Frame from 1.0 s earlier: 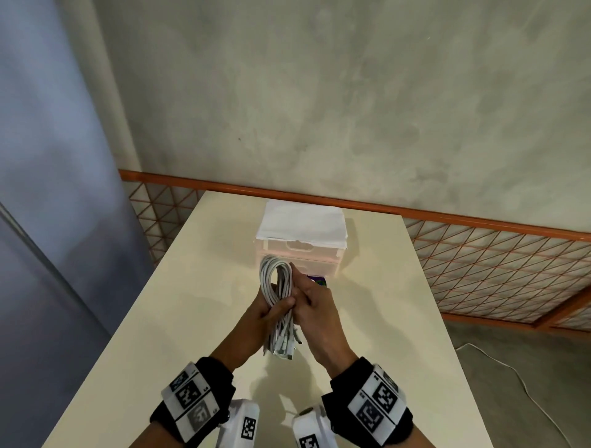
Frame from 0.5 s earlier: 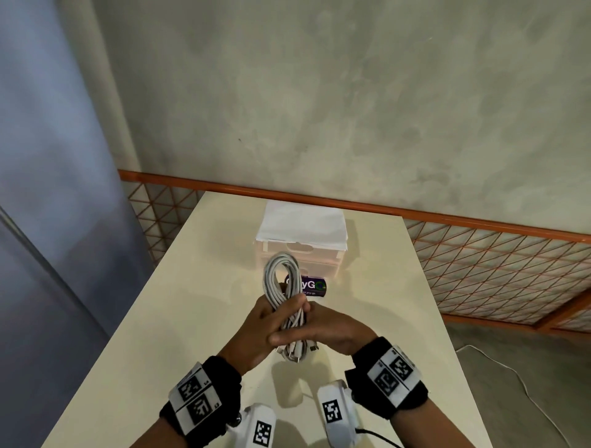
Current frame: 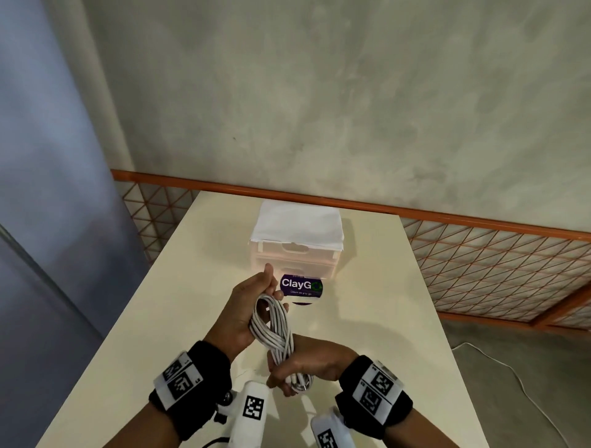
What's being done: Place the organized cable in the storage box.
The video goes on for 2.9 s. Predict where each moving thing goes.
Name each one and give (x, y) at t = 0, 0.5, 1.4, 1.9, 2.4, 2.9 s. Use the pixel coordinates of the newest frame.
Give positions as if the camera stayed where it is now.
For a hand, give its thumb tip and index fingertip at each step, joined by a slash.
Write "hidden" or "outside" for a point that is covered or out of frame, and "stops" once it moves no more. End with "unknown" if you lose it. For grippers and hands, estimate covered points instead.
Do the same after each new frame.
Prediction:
coiled white cable bundle: (280, 343) (280, 333) (340, 324) (295, 269) (299, 278) (303, 274)
translucent plastic storage box drawer: (294, 268) (294, 268) (296, 265) (285, 280) stops
left hand: (271, 262)/(271, 288) (267, 272)/(270, 292) (281, 261)/(299, 271) (282, 290)/(293, 299) (283, 290)/(297, 299) (285, 290)/(299, 299)
right hand: (266, 382)/(278, 383) (270, 359)/(282, 352) (341, 340)/(341, 337) (301, 280)/(299, 271) (299, 290)/(301, 287) (302, 275)/(324, 273)

